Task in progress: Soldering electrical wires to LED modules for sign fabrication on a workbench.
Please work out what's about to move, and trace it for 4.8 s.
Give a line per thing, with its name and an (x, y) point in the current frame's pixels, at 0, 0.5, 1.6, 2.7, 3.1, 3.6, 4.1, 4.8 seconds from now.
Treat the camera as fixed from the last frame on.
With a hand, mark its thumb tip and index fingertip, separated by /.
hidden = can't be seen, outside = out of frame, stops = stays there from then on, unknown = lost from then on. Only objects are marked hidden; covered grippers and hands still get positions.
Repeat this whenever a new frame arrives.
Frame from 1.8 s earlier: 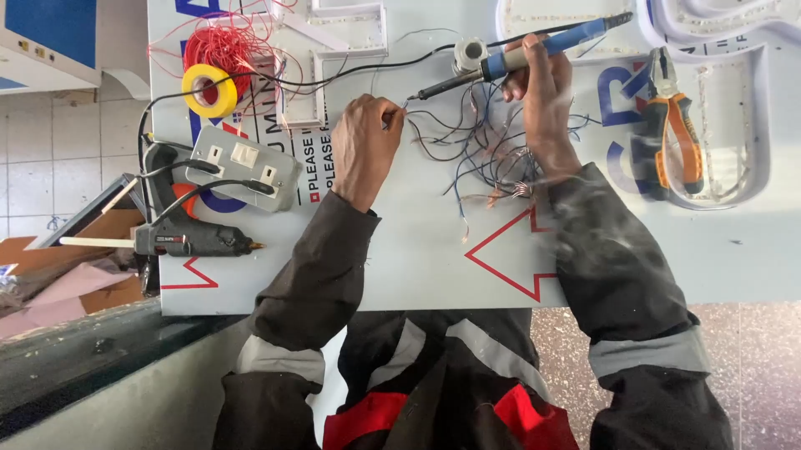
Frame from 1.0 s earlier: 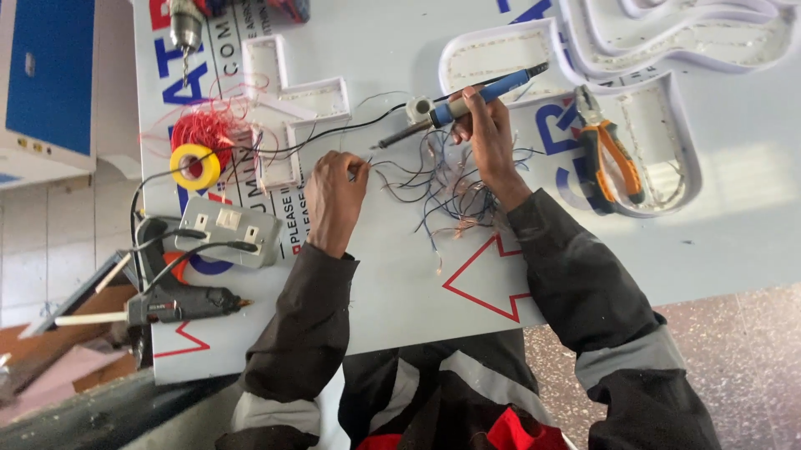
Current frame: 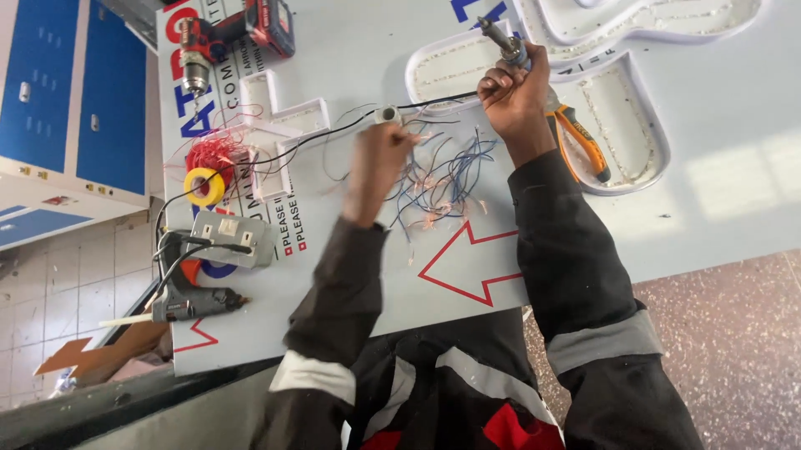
blue-handled soldering iron: (511, 50) (490, 55) (484, 72) (423, 94) (428, 92) (442, 85) (452, 77) (454, 77)
short black wire: hidden hidden hidden (364, 156) (373, 161) (381, 160) (374, 162) (374, 162)
left hand: (420, 139)/(405, 153) (367, 190)/(359, 202) (323, 170)/(334, 164) (334, 172)/(334, 183) (345, 173)/(345, 172) (349, 171)/(342, 167) (360, 176)/(363, 175) (371, 166)/(372, 155)
right hand: (523, 42)/(523, 76) (520, 38)/(504, 64) (509, 58)/(504, 64) (434, 74)/(423, 95) (440, 70)/(423, 88) (461, 63)/(451, 79) (471, 56)/(459, 80) (470, 61)/(467, 81)

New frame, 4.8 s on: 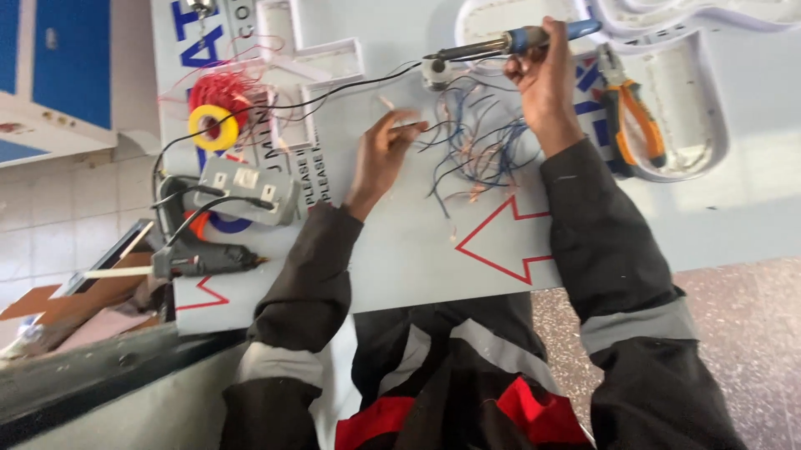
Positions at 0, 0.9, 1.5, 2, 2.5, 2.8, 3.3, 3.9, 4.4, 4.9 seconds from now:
blue-handled soldering iron: (523, 40) (507, 54) (495, 66) (492, 69) (492, 71) (492, 72) (493, 71) (493, 72) (493, 71) (522, 44)
short black wire: (436, 130) (425, 142) (425, 142) (423, 141) (424, 142) (424, 141) (425, 142) (425, 142) (426, 142) hidden
left hand: (418, 130)/(418, 118) (380, 150)/(383, 149) (399, 153)/(400, 163) (399, 151)/(400, 158) (399, 152)/(401, 160) (400, 150)/(400, 161) (401, 148)/(400, 162) (400, 150)/(400, 160) (400, 151)/(400, 159) (366, 128)/(375, 128)
right hand: (547, 23)/(537, 46) (528, 31)/(505, 50) (511, 37)/(494, 59) (510, 39)/(493, 60) (512, 43)/(491, 61) (511, 44)/(491, 63) (512, 42)/(493, 60) (511, 41)/(494, 60) (511, 39)/(491, 62) (550, 17)/(534, 36)

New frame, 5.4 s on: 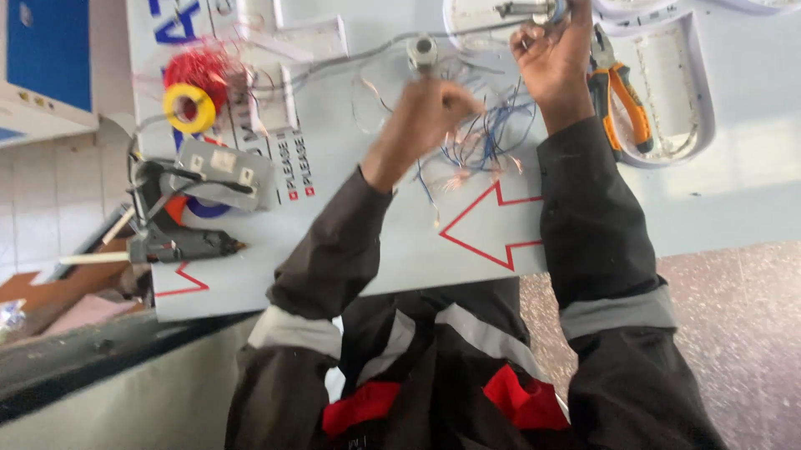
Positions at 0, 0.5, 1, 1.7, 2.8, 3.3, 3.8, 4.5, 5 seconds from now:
blue-handled soldering iron: (544, 10) (523, 34) (529, 23) (524, 21) (477, 45) (471, 51) (470, 50) (472, 51) (513, 23)
left hand: (481, 111)/(480, 106) (400, 150)/(403, 168) (412, 140)/(409, 141) (276, 25)/(281, 27) (377, 133)/(377, 137) (383, 134)/(381, 145) (385, 131)/(383, 141) (384, 131)/(384, 138) (389, 137)/(380, 150)
right hand: outside/(558, 9) (551, 2)/(547, 39) outside/(551, 26) (558, 2)/(545, 33) (497, 17)/(478, 35) (489, 20)/(471, 43) (486, 20)/(468, 44) (489, 18)/(473, 41) outside/(515, 11)

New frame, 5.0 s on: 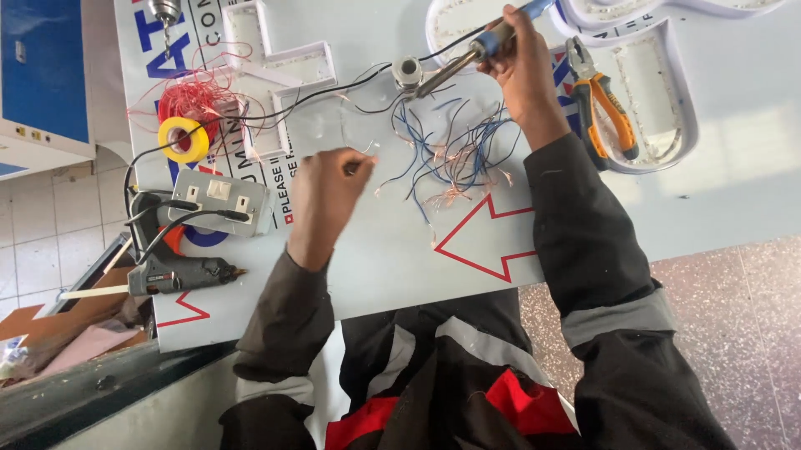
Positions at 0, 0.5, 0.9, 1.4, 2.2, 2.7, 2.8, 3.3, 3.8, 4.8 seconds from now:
blue-handled soldering iron: (488, 44) (515, 31) (513, 28) (525, 28) (466, 59) (454, 68) (453, 71) (452, 72) (452, 71) (476, 54)
short blue wire: hidden hidden (404, 104) (378, 32) (354, 193) (357, 178) (371, 181) (353, 186) (359, 183) (381, 183)
left hand: (375, 158)/(368, 172) (378, 108)/(390, 108) (399, 95)/(402, 96) (327, 47)/(328, 29) (368, 153)/(368, 157) (372, 154)/(367, 167) (372, 153)/(366, 170) (372, 150)/(370, 169) stops
right hand: (510, 14)/(489, 33) (533, 10)/(528, 37) (533, 11)/(527, 41) (543, 7)/(523, 25) (487, 28)/(467, 54) (468, 39)/(454, 60) (467, 40)/(454, 62) (465, 43)/(453, 64) (467, 38)/(454, 63) (497, 22)/(477, 40)

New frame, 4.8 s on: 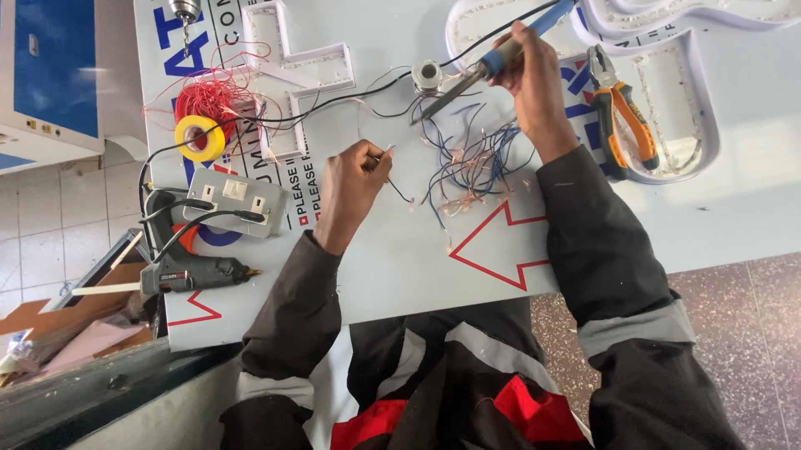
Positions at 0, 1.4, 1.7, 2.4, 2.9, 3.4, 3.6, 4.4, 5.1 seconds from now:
blue-handled soldering iron: (496, 61) (512, 37) (504, 47) (466, 72) stops
right hand: (519, 31)/(497, 48) (536, 14)/(511, 32) (534, 16)/(498, 35) (484, 50)/(475, 45) (486, 43)/(479, 67) (481, 46)/(478, 71) (483, 46)/(473, 70) (483, 46)/(470, 64) (483, 46)/(478, 72)

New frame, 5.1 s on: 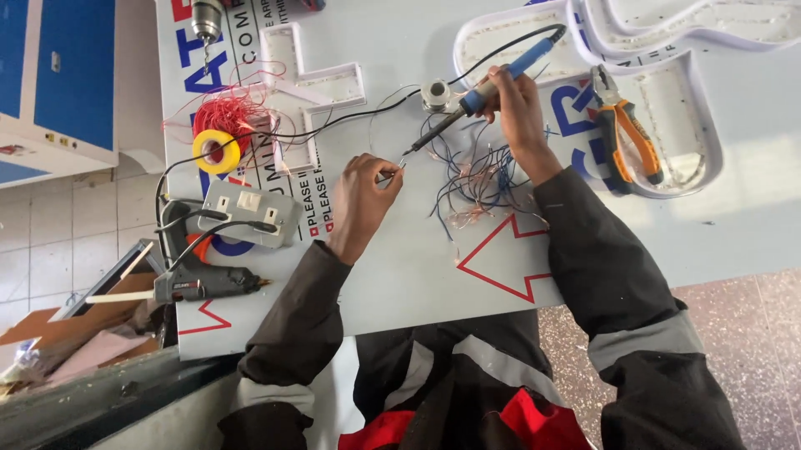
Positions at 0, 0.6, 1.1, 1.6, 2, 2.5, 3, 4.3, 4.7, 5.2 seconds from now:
blue-handled soldering iron: (478, 98) (477, 99) (477, 100) (481, 99) (538, 66) (558, 61) (568, 42) (436, 23) stops
orange and black pliers: (619, 126) (619, 126) (619, 126) (619, 126) (619, 126) (619, 126) (619, 126) (619, 126) (621, 118) (395, 91)
left hand: (401, 173)/(397, 173) (398, 169)/(395, 173) (399, 169)/(394, 174) (397, 170)/(394, 174) (387, 156)/(384, 157) (466, 118)/(468, 123) (455, 105)/(470, 98) (249, 115)/(255, 117) (288, 117)/(298, 118) (336, 123)/(341, 129)
right hand: (491, 70)/(485, 94) (490, 71)/(487, 95) (491, 70)/(487, 91) (495, 70)/(490, 91) (555, 42)/(546, 76) (569, 39)/(556, 59) (585, 28)/(568, 57) (650, 98)/(668, 103) (610, 108)/(618, 132) (395, 122)/(414, 121)

